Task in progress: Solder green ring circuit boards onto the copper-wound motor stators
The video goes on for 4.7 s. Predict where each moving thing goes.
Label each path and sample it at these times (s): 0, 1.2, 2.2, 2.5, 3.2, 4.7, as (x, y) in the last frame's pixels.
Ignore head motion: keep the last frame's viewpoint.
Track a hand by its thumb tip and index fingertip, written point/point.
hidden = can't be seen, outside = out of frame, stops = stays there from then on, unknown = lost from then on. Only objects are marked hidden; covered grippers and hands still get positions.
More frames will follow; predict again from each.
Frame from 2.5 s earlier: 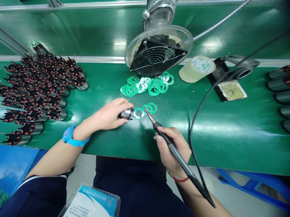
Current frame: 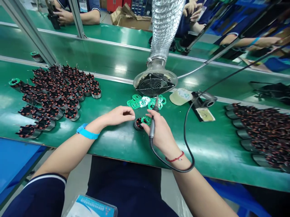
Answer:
soldering iron: (153, 127) (151, 127) (145, 122) (147, 124) (173, 126) (148, 127)
copper-wound motor stator: (139, 124) (147, 122) (139, 118) (140, 118) (138, 119) (138, 120)
green ring circuit board: (145, 121) (148, 120) (139, 116) (141, 116) (139, 117) (139, 118)
left hand: (134, 120)/(134, 120) (141, 125)/(147, 120) (134, 118)/(131, 119) (140, 117)/(135, 117) (133, 113)/(132, 115) (133, 115)/(132, 116)
right hand: (142, 124)/(145, 111) (145, 124)/(148, 114) (136, 121)/(138, 110) (137, 123)/(141, 109) (157, 121)/(155, 114) (139, 124)/(139, 110)

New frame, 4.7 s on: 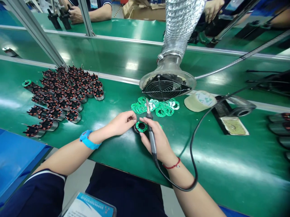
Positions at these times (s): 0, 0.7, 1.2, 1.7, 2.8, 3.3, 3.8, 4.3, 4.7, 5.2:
soldering iron: (152, 137) (182, 146) (180, 144) (152, 138) (150, 139) (163, 141) (180, 149) (154, 136) (156, 132) (149, 139)
left hand: (135, 121)/(135, 123) (136, 120)/(134, 121) (136, 120)/(135, 121) (136, 120)/(135, 122) (137, 123)/(137, 125) (135, 120)/(134, 123) (133, 119)/(132, 122) (133, 119)/(132, 122) (133, 127)/(134, 126) (135, 124)/(134, 125)
right hand: (142, 132)/(141, 117) (164, 138)/(158, 130) (163, 138)/(163, 128) (141, 133)/(143, 117) (140, 132)/(141, 119) (150, 130)/(150, 119) (158, 138)/(155, 133) (143, 130)/(143, 117) (143, 130)/(148, 115) (138, 134)/(138, 120)

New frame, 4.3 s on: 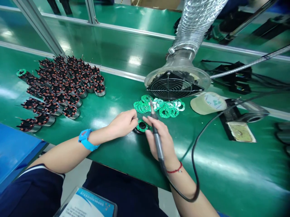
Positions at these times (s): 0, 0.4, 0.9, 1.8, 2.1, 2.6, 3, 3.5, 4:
soldering iron: (157, 139) (159, 134) (152, 142) (157, 140) (172, 146) (186, 155) (186, 154) (165, 141) (159, 136)
left hand: (135, 119)/(134, 121) (135, 127)/(135, 125) (137, 124)/(136, 125) (137, 119)/(132, 123) (135, 119)/(132, 124) (135, 118)/(132, 124) (136, 118)/(132, 124) (135, 118)/(132, 122) (136, 128)/(141, 117)
right hand: (146, 131)/(147, 118) (145, 131)/(152, 115) (140, 135)/(142, 120) (147, 130)/(150, 117) (158, 134)/(162, 122) (165, 141)/(161, 133) (164, 141)/(158, 134) (152, 130)/(156, 118) (144, 129)/(153, 116)

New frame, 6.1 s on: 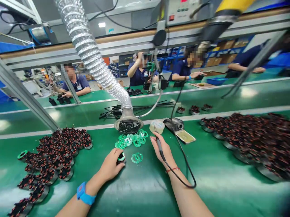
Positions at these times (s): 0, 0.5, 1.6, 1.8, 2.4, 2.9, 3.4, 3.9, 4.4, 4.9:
soldering iron: (160, 148) (158, 149) (145, 161) (139, 162) (154, 168) (161, 171) (161, 171) (159, 172) (158, 175) (157, 176)
copper-wound motor stator: (121, 159) (102, 119) (96, 125) stops
green ring circuit board: (121, 157) hidden (95, 123) stops
copper-wound motor stator: hidden hidden (113, 160) (114, 161) (121, 166) (125, 162) stops
left hand: (121, 163)/(123, 152) (108, 120)/(104, 117) (104, 164)/(107, 154) (115, 169)/(114, 157) (121, 171)/(128, 161) (127, 170)/(128, 159) (126, 167)/(128, 159) stops
right hand: (152, 139)/(151, 134) (149, 141)/(151, 137) (137, 160)/(137, 150) (135, 163)/(132, 153) (142, 164)/(139, 155) (147, 168)/(144, 166) (147, 169)/(143, 165) (146, 169)/(143, 166) (147, 170)/(144, 164) (145, 171)/(141, 168)

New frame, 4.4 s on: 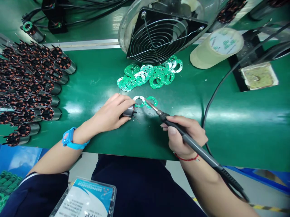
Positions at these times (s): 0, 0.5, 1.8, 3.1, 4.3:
soldering iron: (187, 139) (183, 139) (167, 118) (150, 115) (162, 121)
copper-wound motor stator: (129, 111) (129, 111) (128, 113) (137, 108) (141, 111)
green ring circuit board: (139, 101) (139, 101) (143, 106) (140, 109) (142, 110)
left hand: (128, 115)/(136, 106) (129, 115)/(136, 105) (131, 121)/(130, 105) (133, 113)/(138, 103) (144, 114)/(150, 104)
right hand: (165, 126)/(164, 118) (160, 126)/(156, 122) (148, 109)/(155, 97) (136, 113)/(139, 97) (148, 116)/(152, 106)

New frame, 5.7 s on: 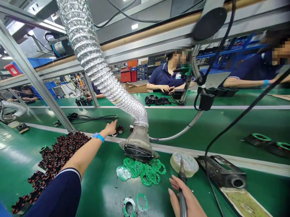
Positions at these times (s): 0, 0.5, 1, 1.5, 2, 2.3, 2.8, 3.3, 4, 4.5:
soldering iron: (182, 196) (182, 196) (182, 197) (182, 197) (184, 203) (182, 206) outside outside outside outside
bunch of copper-wound stators: (118, 130) (118, 130) (118, 130) (119, 129) (112, 134) (92, 160) (85, 167) stops
left hand: (117, 130)/(117, 125) (111, 129)/(110, 124) (108, 130)/(110, 119) (117, 132)/(121, 127) (108, 136)/(113, 133) (83, 164)/(91, 167) (96, 194)/(101, 189) (120, 207)/(120, 210) (126, 197)/(124, 200) (126, 196)/(124, 199)

